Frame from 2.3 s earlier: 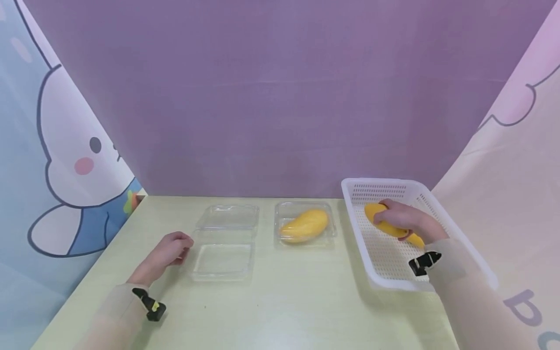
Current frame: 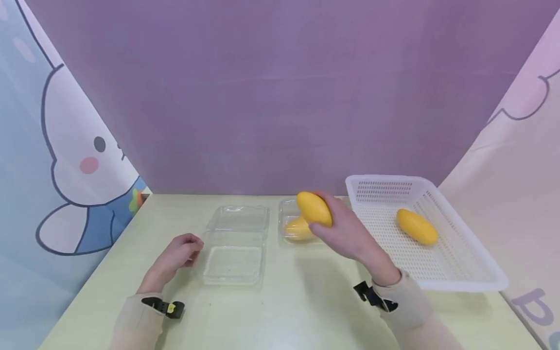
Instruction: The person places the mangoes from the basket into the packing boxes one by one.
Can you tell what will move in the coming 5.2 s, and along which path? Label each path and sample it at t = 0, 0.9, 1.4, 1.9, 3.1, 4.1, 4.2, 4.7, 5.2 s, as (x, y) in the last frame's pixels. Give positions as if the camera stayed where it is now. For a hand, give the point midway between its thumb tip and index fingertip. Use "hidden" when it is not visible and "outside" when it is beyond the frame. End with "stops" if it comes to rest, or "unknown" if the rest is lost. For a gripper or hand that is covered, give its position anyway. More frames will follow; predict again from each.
yellow mango: (315, 211) (273, 216) (254, 221) (234, 233) (225, 252) (224, 258) stops
right hand: (310, 209) (269, 213) (252, 216) (232, 228) (219, 253) (228, 254) (231, 253) (258, 240) (297, 226)

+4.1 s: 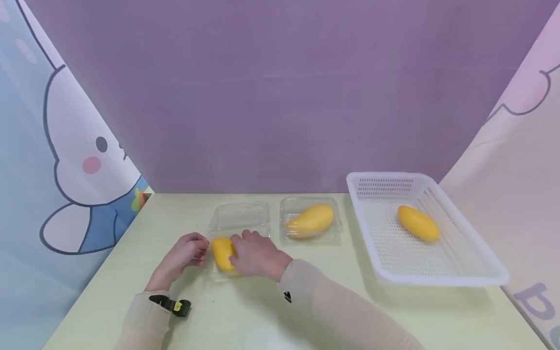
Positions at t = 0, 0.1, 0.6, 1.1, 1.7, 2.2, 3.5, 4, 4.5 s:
right hand: (230, 253) (233, 251) (260, 239) (298, 224) (337, 204) (362, 185) (395, 215) unknown

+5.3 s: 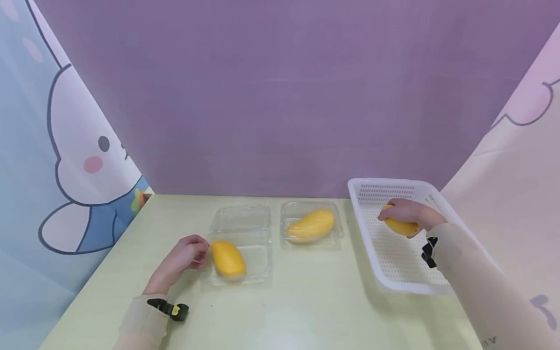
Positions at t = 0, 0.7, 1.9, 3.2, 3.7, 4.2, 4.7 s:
yellow mango: (400, 221) (392, 210) (354, 213) (303, 221) (281, 227) (265, 232) (254, 238)
right hand: (381, 218) (372, 202) (340, 198) (294, 209) (272, 214) (255, 220) (244, 227)

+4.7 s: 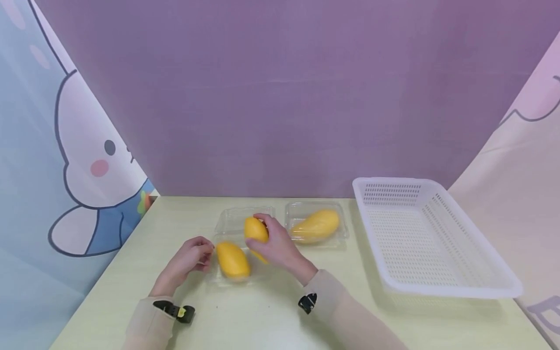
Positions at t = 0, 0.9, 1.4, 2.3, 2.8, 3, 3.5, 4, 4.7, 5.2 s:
yellow mango: (258, 239) (255, 251) stops
right hand: (248, 228) (246, 244) (247, 248) (261, 231) (262, 224) (265, 220) (271, 207) (271, 198) (272, 196) (271, 205)

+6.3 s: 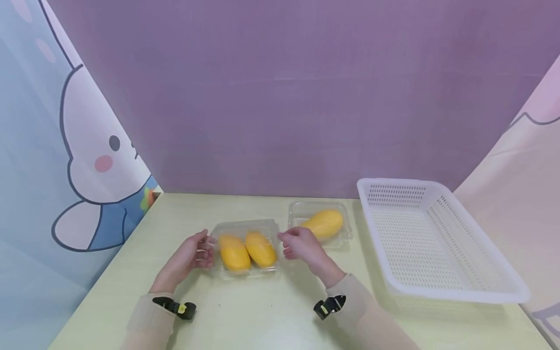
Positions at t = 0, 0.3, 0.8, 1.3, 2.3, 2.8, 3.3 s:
right hand: (279, 237) (278, 244) (276, 251) (277, 253) (276, 270) (274, 266) (272, 257)

